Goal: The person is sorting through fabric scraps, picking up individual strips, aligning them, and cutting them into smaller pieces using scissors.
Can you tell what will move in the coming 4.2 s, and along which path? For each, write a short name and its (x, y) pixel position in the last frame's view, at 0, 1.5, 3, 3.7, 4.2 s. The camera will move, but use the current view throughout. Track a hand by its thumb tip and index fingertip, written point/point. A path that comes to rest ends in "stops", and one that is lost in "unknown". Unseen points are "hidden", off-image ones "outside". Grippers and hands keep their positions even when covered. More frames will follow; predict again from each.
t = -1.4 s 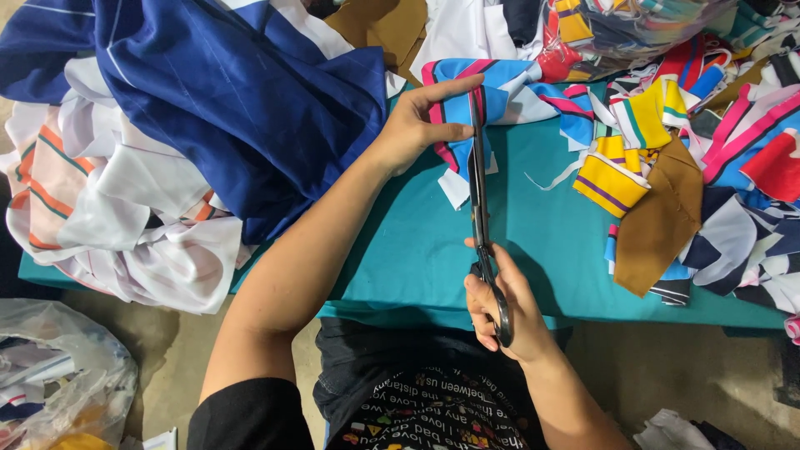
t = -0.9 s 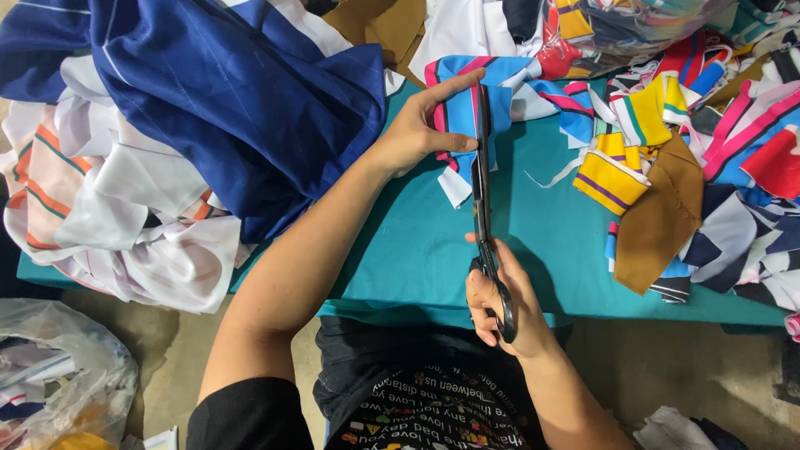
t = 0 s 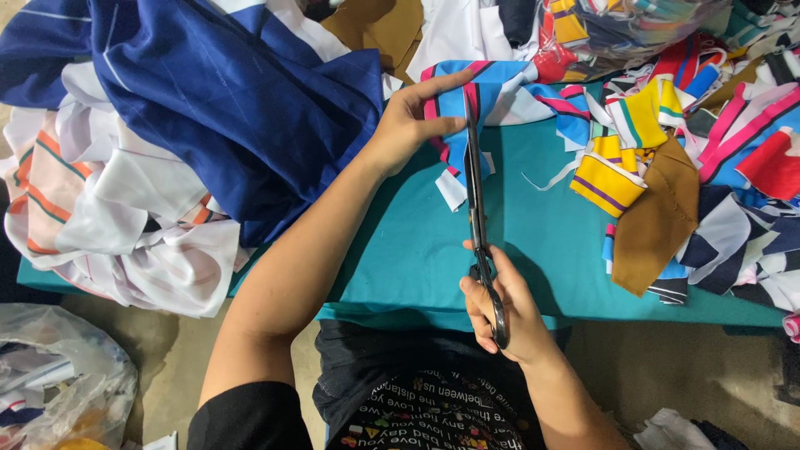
left hand: (464, 122)/(472, 74) (472, 141)/(477, 72) (476, 137)/(479, 71) (466, 128)/(474, 72) (472, 141)/(472, 67)
right hand: (464, 281)/(460, 244) (469, 277)/(463, 244) (466, 275)/(464, 244) (478, 291)/(472, 226) (487, 280)/(478, 226)

